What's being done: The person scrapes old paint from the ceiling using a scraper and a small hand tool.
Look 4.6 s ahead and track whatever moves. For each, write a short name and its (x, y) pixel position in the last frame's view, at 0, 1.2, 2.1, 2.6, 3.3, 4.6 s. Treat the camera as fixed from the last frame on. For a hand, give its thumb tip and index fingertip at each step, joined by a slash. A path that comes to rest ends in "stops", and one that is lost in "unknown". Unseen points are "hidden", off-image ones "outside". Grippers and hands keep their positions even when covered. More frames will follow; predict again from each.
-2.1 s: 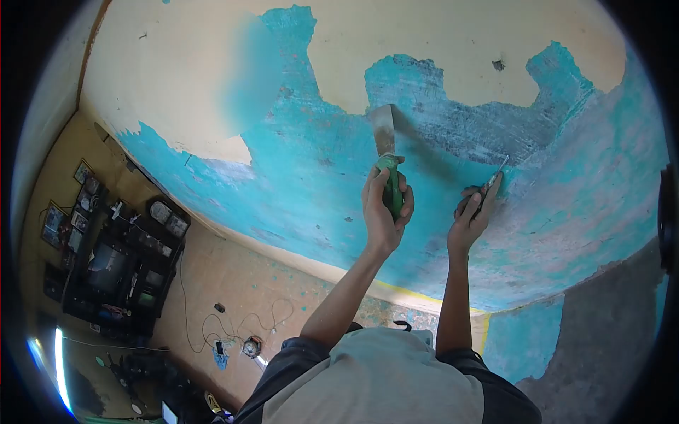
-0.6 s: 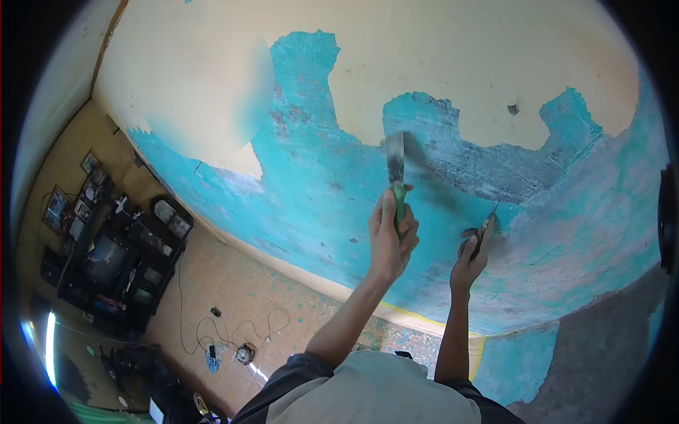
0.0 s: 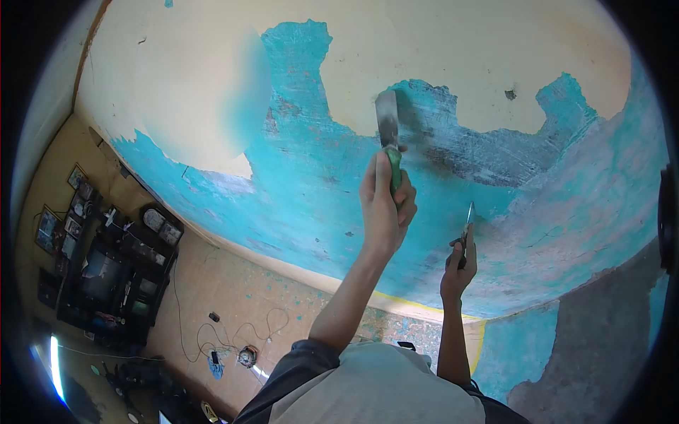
green-handled scraper: (390, 143) (391, 146) (396, 164) (394, 144) stops
small dark-handled scraper: (467, 232) (459, 238) (454, 234) (456, 239) stops
left hand: (382, 157)/(409, 154) (381, 157)/(409, 157) (386, 172)/(411, 174) (387, 150)/(412, 154) (384, 151)/(410, 157) (382, 149)/(408, 160)
right hand: (458, 244)/(470, 226) (453, 248)/(462, 230) (447, 244)/(458, 226) (451, 249)/(458, 230) stops

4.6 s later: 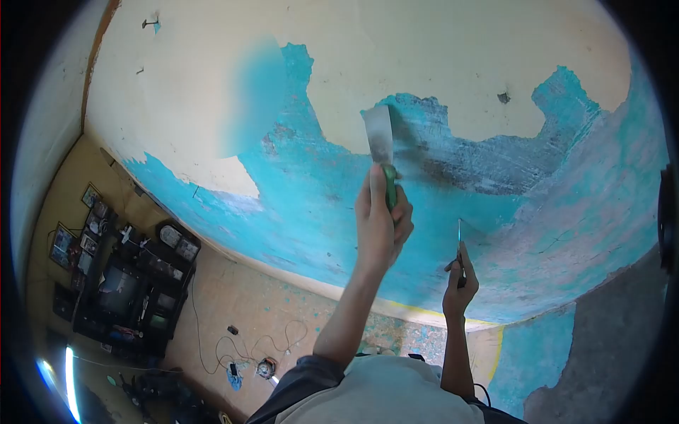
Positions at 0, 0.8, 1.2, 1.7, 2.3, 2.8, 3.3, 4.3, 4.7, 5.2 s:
green-handled scraper: (384, 159) (383, 160) (382, 166) (394, 181) (383, 166) (379, 157) (387, 166) (352, 132) (339, 190) (293, 156)
small dark-handled scraper: (460, 252) (463, 253) (464, 253) (455, 254) (453, 256) (452, 259) (452, 258) (452, 255) (450, 248) (446, 247)
left hand: (373, 169)/(401, 177) (374, 167)/(401, 181) (375, 175)/(399, 193) (385, 184)/(406, 204) (373, 174)/(397, 193) (372, 162)/(393, 187) (377, 173)/(401, 198) (336, 140)/(370, 164) (335, 201)/(355, 201) (288, 167)/(297, 182)
right hand: (456, 261)/(462, 243) (461, 264)/(465, 245) (460, 265)/(465, 246) (451, 262)/(456, 244) (449, 267)/(455, 248) (448, 270)/(454, 250) (448, 270)/(453, 250) (448, 267)/(453, 248) (448, 259)/(451, 241) (442, 257)/(449, 239)

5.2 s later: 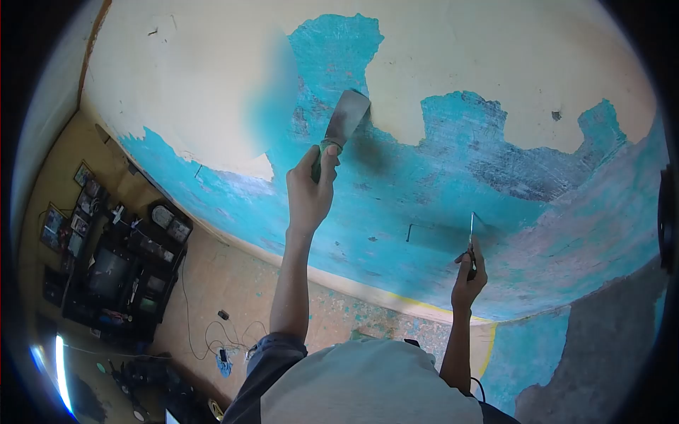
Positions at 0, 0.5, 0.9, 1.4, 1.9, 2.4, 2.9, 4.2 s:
green-handled scraper: (334, 139) (330, 147) (325, 156) (335, 141) (349, 125) (350, 128) (341, 147) (345, 152)
small dark-handled scraper: (471, 245) (470, 246) (468, 246) (464, 244) (463, 247) (437, 257) (421, 249) (417, 239)
left hand: (329, 150)/(333, 168) (329, 157)/(328, 173) (324, 161)/(323, 176) (333, 150)/(331, 169) (349, 136)/(347, 155) (350, 137)/(345, 159) (340, 156)/(344, 177) (343, 161)/(350, 181)
right hand: (466, 254)/(474, 237) (466, 254)/(474, 237) (464, 253)/(472, 236) (460, 252)/(467, 235) (457, 256)/(464, 238) (433, 261)/(433, 243) (423, 261)/(421, 242) (418, 247)/(418, 233)

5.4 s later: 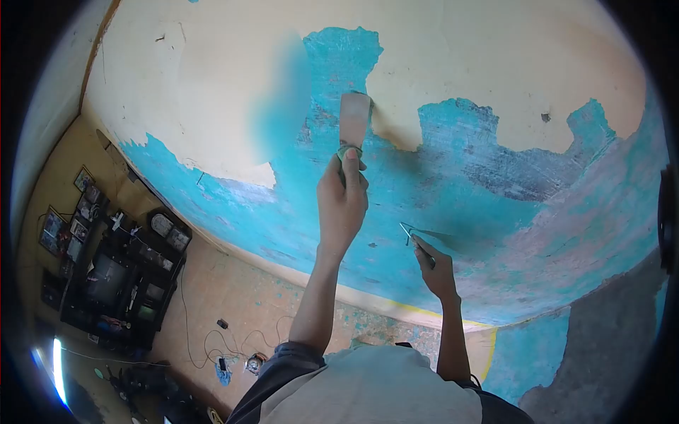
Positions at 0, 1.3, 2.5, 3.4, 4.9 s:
green-handled scraper: (350, 143) (346, 116) (344, 126) stops
left hand: (349, 154)/(363, 175) (342, 122)/(357, 148) (342, 131)/(354, 160) stops

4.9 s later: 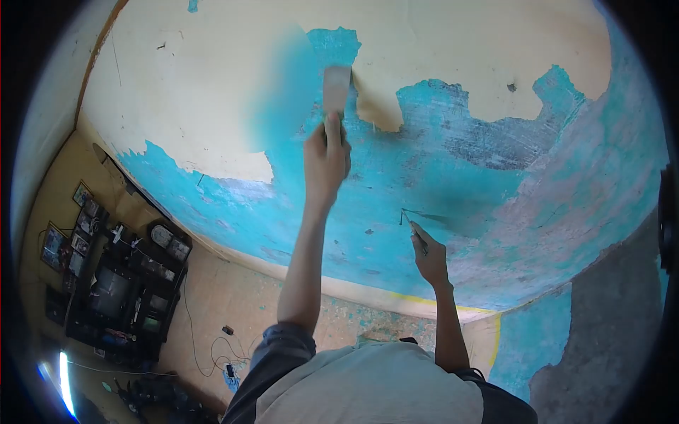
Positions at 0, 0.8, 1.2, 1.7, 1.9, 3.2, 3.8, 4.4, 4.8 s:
green-handled scraper: (334, 110) (336, 149) (339, 150) (340, 161) (339, 137) (338, 141) (342, 147) (342, 152) (346, 146)
small dark-handled scraper: (415, 232) (414, 233) (415, 233) (394, 251) (397, 249) (405, 223) stops
left hand: (333, 112)/(347, 138) (335, 151)/(343, 177) (337, 152)/(347, 178) (340, 163)/(347, 188) (340, 140)/(353, 156) (338, 146)/(345, 164) (342, 148)/(353, 164) (343, 154)/(353, 170) (346, 146)/(353, 172)
right hand: (415, 237)/(415, 223) (413, 238)/(414, 224) (413, 240)/(414, 226) (394, 256)/(394, 244) (396, 254)/(396, 243) (406, 227)/(405, 215) stops

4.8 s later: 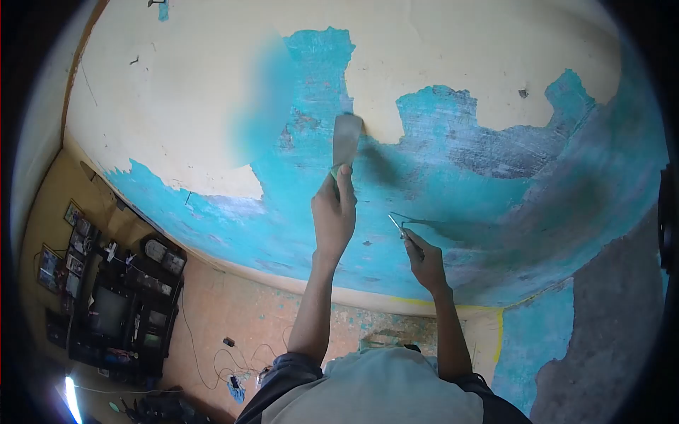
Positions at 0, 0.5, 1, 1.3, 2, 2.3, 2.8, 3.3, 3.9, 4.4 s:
green-handled scraper: (342, 163) (356, 220) (367, 277) (351, 282) (410, 267) (448, 210) (431, 142) (455, 146) (461, 144) (441, 143)
small dark-handled scraper: (404, 235) (416, 245) (379, 283) (365, 293) (373, 296) (354, 247) (356, 207) stops
left hand: (342, 164)/(350, 191) (358, 227)/(360, 234) (368, 290)/(373, 285) (362, 296)/(370, 301) (368, 291)/(379, 300) (355, 252)/(366, 252) (357, 219)/(358, 204) (357, 221)/(355, 204) stops
right hand: (407, 243)/(406, 229) (417, 253)/(416, 236) (391, 292)/(391, 275) (377, 304)/(381, 284) (406, 278)/(400, 272) (461, 228)/(457, 216) (444, 160)/(436, 132) (464, 161)/(460, 136) (467, 156)/(463, 130) (451, 159)/(444, 132)

